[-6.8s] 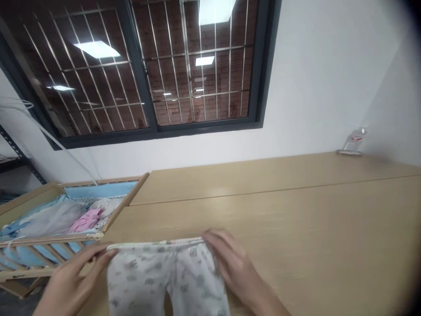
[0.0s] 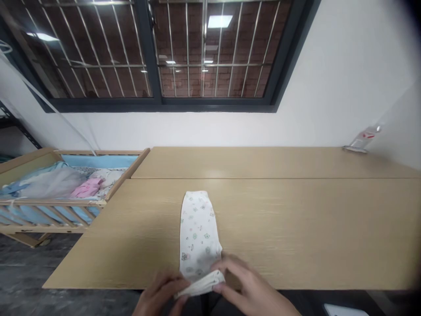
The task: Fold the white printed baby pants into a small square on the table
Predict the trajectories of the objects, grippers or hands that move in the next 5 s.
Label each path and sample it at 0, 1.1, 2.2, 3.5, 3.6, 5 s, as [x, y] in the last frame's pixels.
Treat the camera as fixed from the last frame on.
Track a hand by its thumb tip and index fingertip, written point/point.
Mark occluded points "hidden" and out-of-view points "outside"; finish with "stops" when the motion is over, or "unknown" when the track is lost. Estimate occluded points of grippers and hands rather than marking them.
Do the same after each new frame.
white printed baby pants: [199, 241] [198, 210] [198, 216] [198, 211] [197, 210] [198, 204]
right hand: [217, 284]/[211, 275] [191, 216]/[183, 200] [192, 205]/[186, 195] [212, 219]/[207, 219] [211, 212]/[208, 213] [202, 210]/[200, 195]

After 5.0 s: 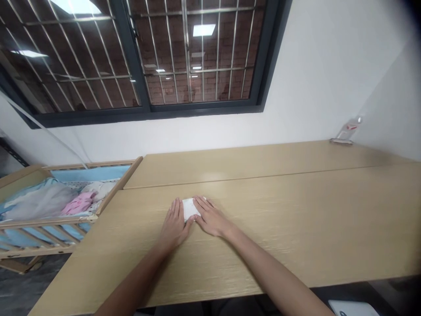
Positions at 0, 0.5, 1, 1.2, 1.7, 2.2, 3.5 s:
left hand: [192, 217]/[182, 200] [188, 221]/[186, 205] [180, 209]/[184, 205] [176, 204]/[177, 201] [186, 219]/[185, 210] [185, 215]/[184, 213] [207, 241]/[196, 224]
right hand: [195, 215]/[193, 200] [197, 216]/[195, 200] [203, 210]/[197, 198] [200, 204]/[200, 197] [203, 199]/[209, 197] [202, 200]/[202, 195] [194, 206]/[190, 194]

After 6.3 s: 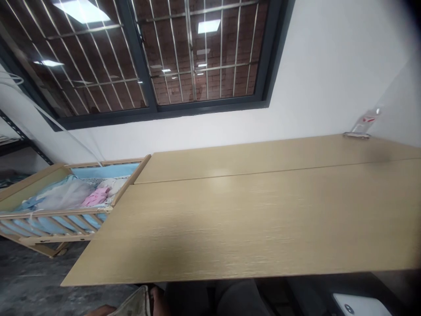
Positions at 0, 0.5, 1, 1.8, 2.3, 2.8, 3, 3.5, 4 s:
white printed baby pants: [135, 305] [149, 286] [166, 261] [205, 244] [207, 237] [205, 223] [203, 224] [203, 225] [197, 222]

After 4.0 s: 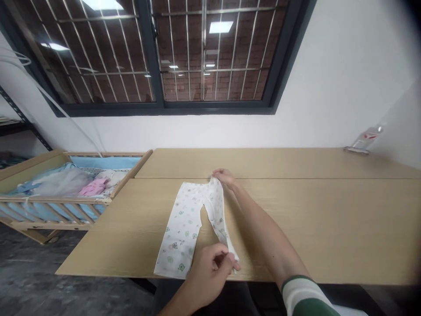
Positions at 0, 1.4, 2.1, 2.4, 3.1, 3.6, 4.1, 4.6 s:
white printed baby pants: [197, 222] [179, 224] [181, 227] [184, 225] [194, 222] [198, 237] [201, 214] [201, 209]
left hand: [234, 253]/[237, 270] [184, 284]/[178, 262] [181, 289]/[184, 264] [186, 287]/[187, 263] [191, 271]/[193, 255] [175, 285]/[190, 286] [190, 200]/[189, 196] [191, 191]/[191, 189]
right hand: [212, 176]/[213, 174] [152, 255]/[140, 235] [179, 204]/[175, 194] [186, 190]/[182, 183] [198, 212]/[195, 211] [220, 282]/[204, 284] [210, 199]/[211, 195] [207, 191]/[210, 188]

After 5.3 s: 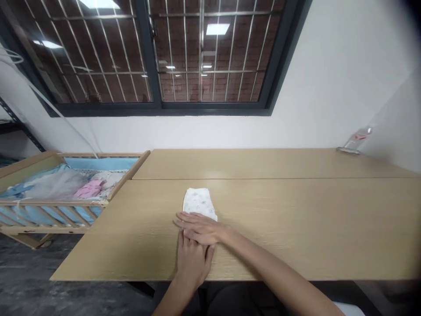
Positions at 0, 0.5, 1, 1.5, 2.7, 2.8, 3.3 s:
white printed baby pants: [199, 208] [199, 210] [200, 210] [200, 200] [199, 195] stops
left hand: [211, 243]/[205, 227] [210, 242]/[204, 223] [187, 226]/[193, 224] [190, 203]/[189, 207] [203, 202]/[199, 189] [202, 202]/[197, 189] [200, 205]/[195, 189]
right hand: [184, 233]/[174, 222] [194, 203]/[189, 193] [203, 195]/[199, 193] [204, 215]/[200, 208] [197, 202]/[195, 190] [198, 201]/[197, 189] [202, 204]/[205, 188]

